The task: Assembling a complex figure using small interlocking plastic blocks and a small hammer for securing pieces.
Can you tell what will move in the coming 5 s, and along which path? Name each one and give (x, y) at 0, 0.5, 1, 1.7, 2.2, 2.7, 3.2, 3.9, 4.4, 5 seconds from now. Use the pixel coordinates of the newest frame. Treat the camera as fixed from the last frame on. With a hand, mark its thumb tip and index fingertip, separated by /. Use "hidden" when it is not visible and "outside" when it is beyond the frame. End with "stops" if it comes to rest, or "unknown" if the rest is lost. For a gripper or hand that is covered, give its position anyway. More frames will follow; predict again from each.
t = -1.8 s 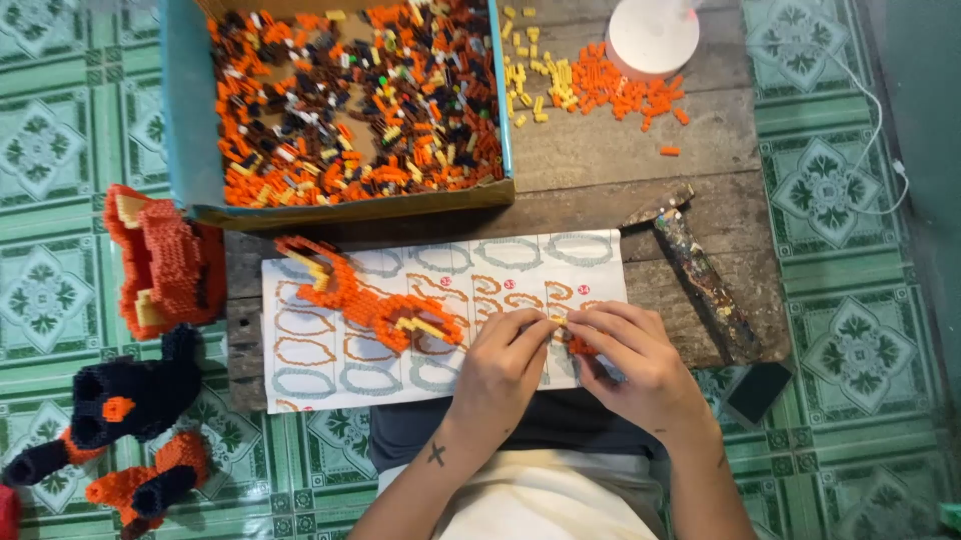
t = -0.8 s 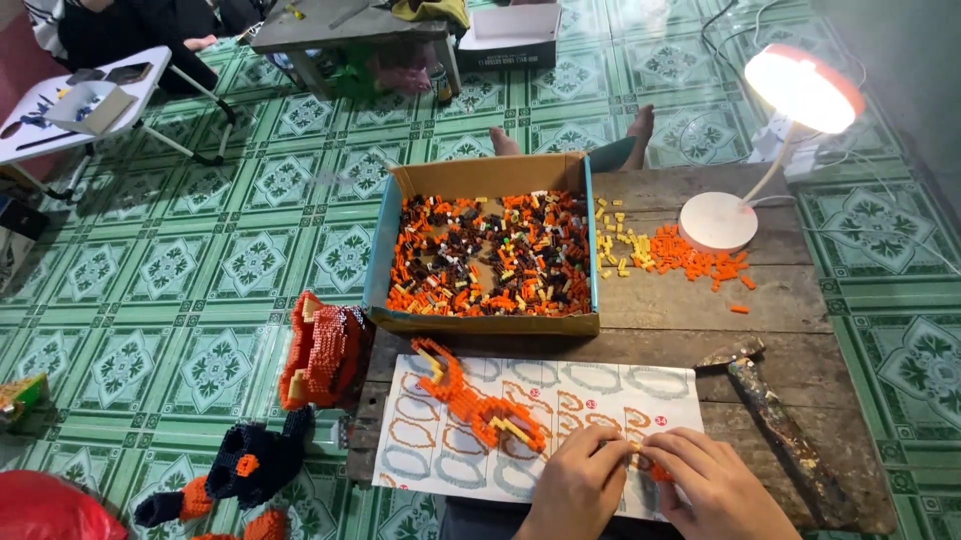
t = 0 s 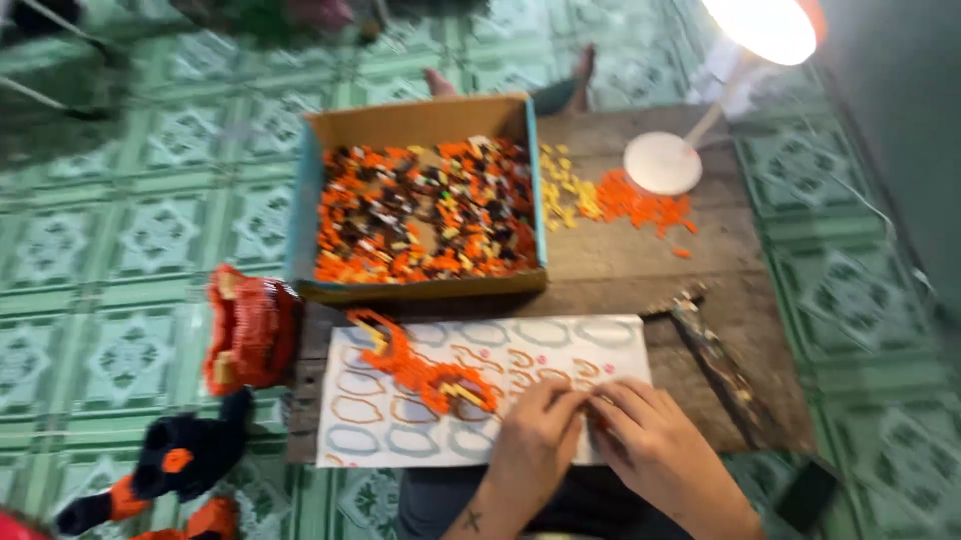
small orange and yellow block assembly: (587, 405) (600, 412) (595, 410) (592, 406) (587, 388) (589, 383) (575, 384) (578, 385) (577, 385) (565, 388)
left hand: (576, 411)/(585, 393) (584, 411)/(591, 397) (580, 405)/(586, 384) (596, 409)/(582, 371) (573, 407)/(588, 388) (581, 404)/(591, 388) (582, 402)/(591, 388) (583, 400)/(592, 385) (582, 399)/(590, 383) (392, 436)/(396, 429)
right hand: (598, 428)/(586, 398) (603, 436)/(599, 409) (598, 432)/(599, 411) (654, 386)/(650, 360) (665, 203)/(667, 199) (648, 231)/(659, 225) (627, 404)/(621, 386) (615, 409)/(613, 394) (610, 407)/(604, 391) (660, 357)/(634, 335)

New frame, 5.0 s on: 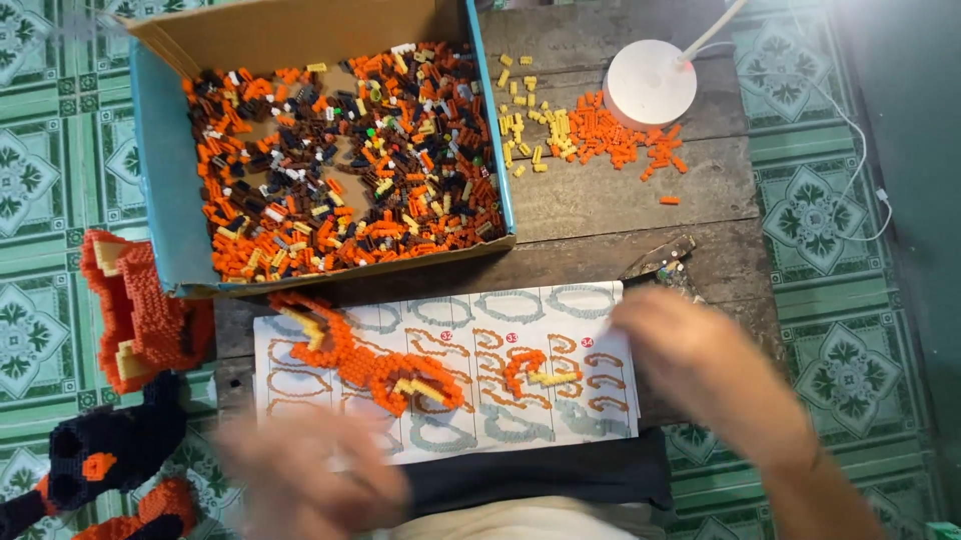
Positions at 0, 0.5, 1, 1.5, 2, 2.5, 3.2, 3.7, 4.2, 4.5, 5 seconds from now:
small orange and yellow block assembly: (536, 374) (536, 374) (530, 374) (526, 371) (532, 368) (531, 375) (536, 369) (552, 422) (541, 424) stops
small orange brick: (668, 199) (663, 201) (639, 248) (612, 298) (583, 355) hidden hidden hidden (576, 380) (564, 391) (560, 390)
left hand: (342, 464)/(347, 455) (109, 34)/(137, 58) (126, 6)/(159, 31) (134, 22)/(134, 7) (160, 27)/(163, 19) (193, 62)/(187, 56) (544, 390)/(544, 367) (574, 429)/(576, 399) (567, 421)/(569, 390) (562, 413)/(564, 386) (561, 415)/(564, 386)
right hand: (640, 344)/(613, 322) (672, 209)/(664, 199) (573, 388)/(567, 383) (566, 384)/(568, 380) (598, 368)/(594, 357) (574, 387)/(566, 377) (611, 360)/(622, 356) (607, 367)/(601, 357) (592, 387)/(586, 374) (578, 395)/(571, 384) (572, 392)/(566, 385)

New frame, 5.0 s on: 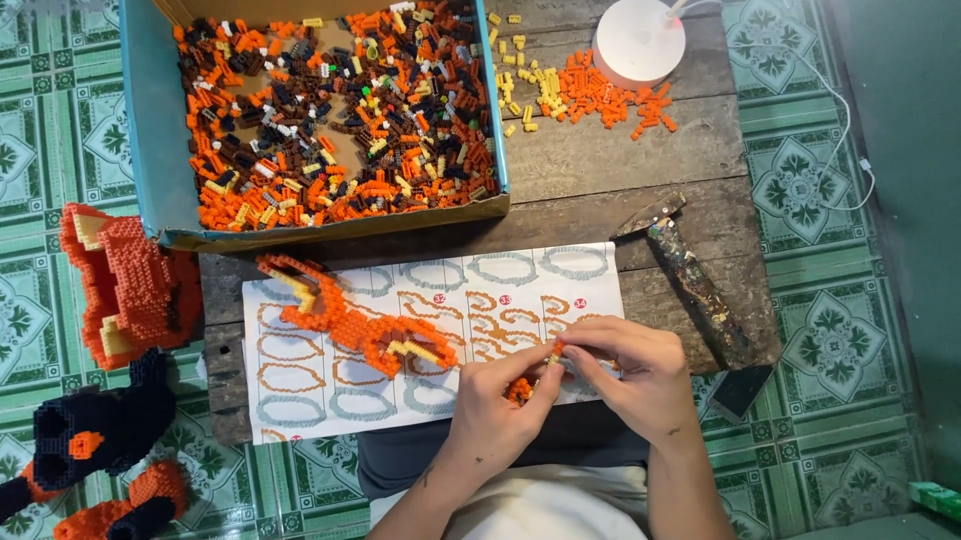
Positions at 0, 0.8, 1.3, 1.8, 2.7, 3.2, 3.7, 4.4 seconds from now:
small orange and yellow block assembly: (533, 376) (530, 377) (532, 379) (565, 387) (559, 366) (553, 364) (552, 361) (571, 368)
left hand: (559, 371)/(562, 343) (556, 368)/(562, 337) (560, 371)/(562, 340) (578, 373)/(576, 342) (549, 351)/(545, 328) (556, 351)/(546, 325) (552, 358)/(547, 333) (562, 367)/(555, 345)
right hand: (570, 348)/(564, 341) (568, 351)/(561, 340) (564, 359)/(559, 346) (571, 140)/(571, 134) (566, 309)/(567, 301) (580, 326)/(581, 318) (579, 335)/(578, 322) (577, 341)/(579, 335)

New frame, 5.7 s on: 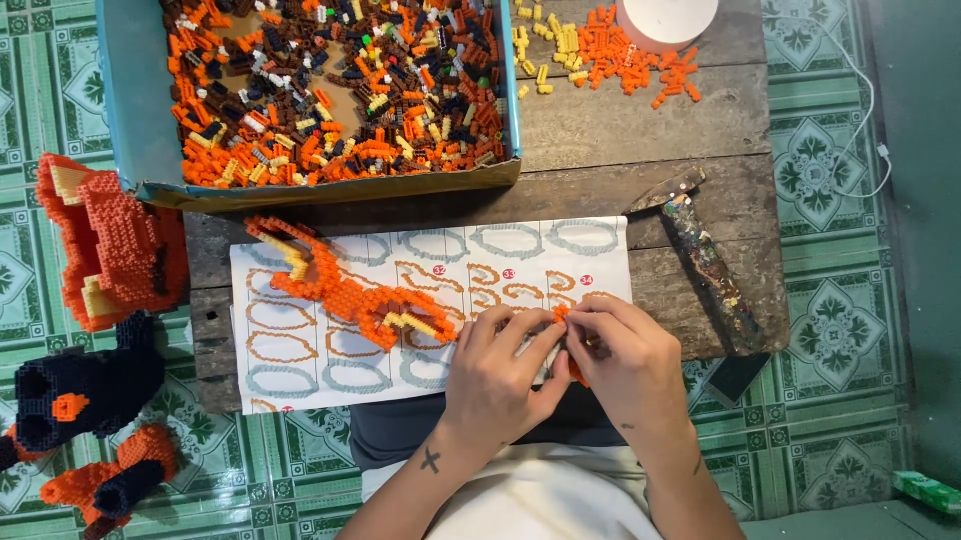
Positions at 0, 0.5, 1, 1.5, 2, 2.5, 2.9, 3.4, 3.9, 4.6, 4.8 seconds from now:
small orange and yellow block assembly: (569, 345) (566, 342) (573, 356) (550, 328) (547, 320) stops
small orange brick: (658, 99) (658, 99) (661, 103) (622, 245) (602, 284) (582, 323) (581, 321) (580, 320) stops
left hand: (560, 350)/(559, 326) (561, 348)/(555, 336) (591, 367)/(565, 332) (552, 356)/(574, 322) (576, 336)/(576, 323) (573, 330)/(570, 325) (572, 330)/(569, 323) (572, 330)/(572, 320) (571, 330)/(570, 319) (574, 332)/(572, 324) (567, 328)/(567, 320)
right hand: (573, 322)/(574, 322) (575, 332)/(583, 339) (673, 110)/(659, 102) (623, 259)/(622, 260) (601, 336)/(594, 324) (593, 336)/(597, 329) (588, 335)/(593, 328) (588, 330)/(597, 332) (591, 327)/(589, 326) (589, 321)/(592, 335) (593, 330)/(592, 346)

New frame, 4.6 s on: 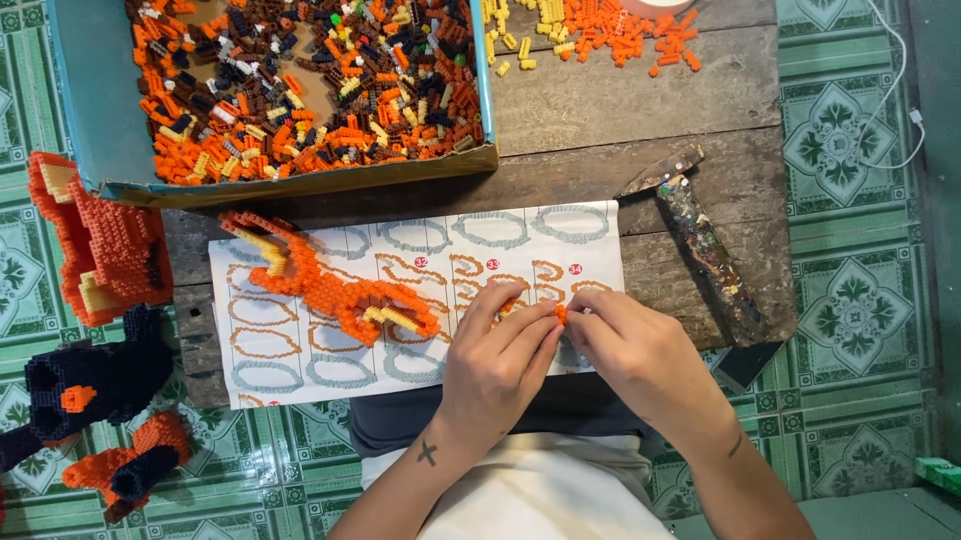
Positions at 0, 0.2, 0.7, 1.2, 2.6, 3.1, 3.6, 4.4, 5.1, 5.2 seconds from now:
small orange and yellow block assembly: (535, 310) (533, 311) (534, 312) (556, 310) (558, 335) (558, 330) stops
small orange brick: hidden hidden hidden hidden (584, 300) (570, 300) (561, 300) (554, 299) stops
left hand: (561, 327)/(559, 319) (552, 323)/(552, 315) (553, 326)/(554, 313) (565, 338)/(563, 317) (565, 352)/(542, 298) (566, 342)/(538, 299) (555, 337)/(540, 305) (544, 331)/(539, 305) stops
right hand: (577, 315)/(580, 330) (582, 324)/(581, 341) (580, 337)/(571, 335) (637, 104)/(644, 123) (593, 311)/(588, 301) (577, 310)/(575, 301) (574, 315)/(572, 304) (565, 312)/(564, 302) stops

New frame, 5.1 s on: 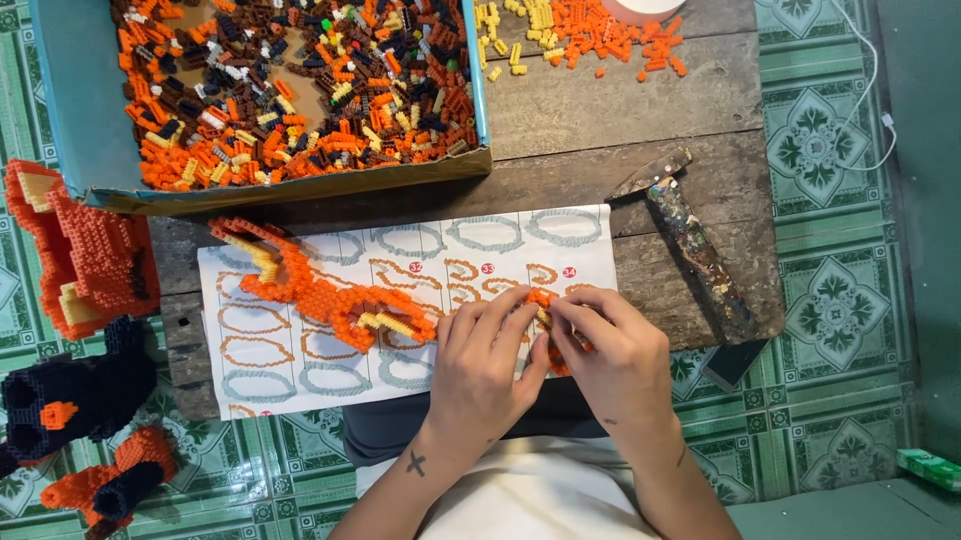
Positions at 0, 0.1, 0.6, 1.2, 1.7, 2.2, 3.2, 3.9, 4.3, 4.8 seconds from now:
small orange and yellow block assembly: (548, 328) (548, 328) (548, 330) (549, 329) (559, 334) (571, 323) (567, 324) (558, 323) stops
small orange brick: hidden hidden hidden hidden hidden (582, 60) (574, 293) (554, 305) stops
right hand: (561, 310)/(557, 307) (561, 309)/(556, 306) (560, 318)/(554, 305) (558, 314)/(549, 300) (599, 124)/(599, 118) (591, 62)/(601, 62) (594, 303)/(583, 295) (573, 316)/(565, 309) stops

